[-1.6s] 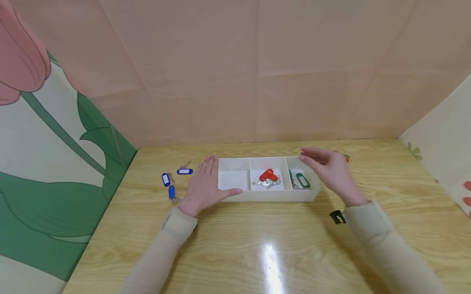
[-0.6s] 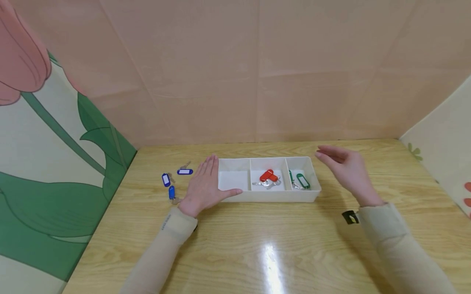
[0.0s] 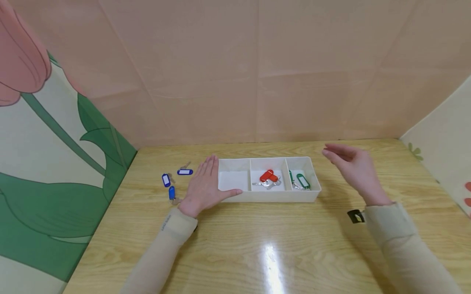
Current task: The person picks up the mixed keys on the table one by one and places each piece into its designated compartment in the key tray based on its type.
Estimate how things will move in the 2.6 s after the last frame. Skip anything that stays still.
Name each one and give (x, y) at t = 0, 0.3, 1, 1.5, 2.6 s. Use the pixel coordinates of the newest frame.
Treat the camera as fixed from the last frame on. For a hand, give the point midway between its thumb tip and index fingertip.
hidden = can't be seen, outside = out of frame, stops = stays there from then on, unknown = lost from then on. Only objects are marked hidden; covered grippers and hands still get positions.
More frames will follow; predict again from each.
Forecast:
right hand: (334, 149) (339, 147) (348, 143) (354, 141) (359, 137)

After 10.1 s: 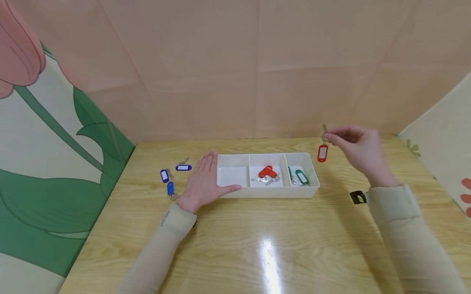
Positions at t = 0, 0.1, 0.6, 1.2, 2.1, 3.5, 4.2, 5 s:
key with red tag: (323, 149) (320, 149) (312, 148) (301, 151) (288, 159) (278, 176) stops
right hand: (335, 136) (334, 136) (326, 137) (314, 140) (301, 148) (287, 159) (293, 156) (305, 156)

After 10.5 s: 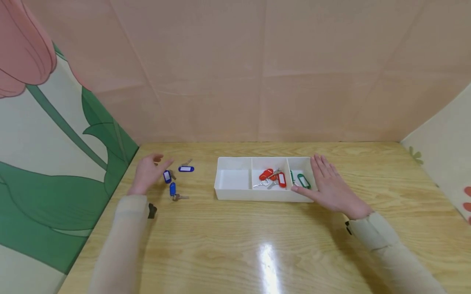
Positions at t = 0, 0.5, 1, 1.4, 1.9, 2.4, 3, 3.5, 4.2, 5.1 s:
key with blue tag: (168, 176) (168, 177) (168, 176) (168, 175) (169, 176) (171, 174) (166, 169) (168, 165) (169, 161) (173, 161)
left hand: (175, 157) (175, 169) (176, 174) (176, 172) (175, 177) (174, 174) (172, 166) (173, 161) (171, 154) (176, 153)

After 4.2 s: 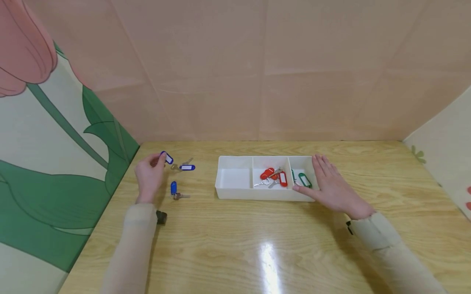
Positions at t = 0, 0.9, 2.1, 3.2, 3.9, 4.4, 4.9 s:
key with blue tag: (169, 160) (174, 160) (181, 158) (196, 156) (210, 158) (220, 163) (226, 167)
left hand: (172, 154) (177, 152) (187, 150) (201, 149) (216, 151) (228, 156) (234, 160)

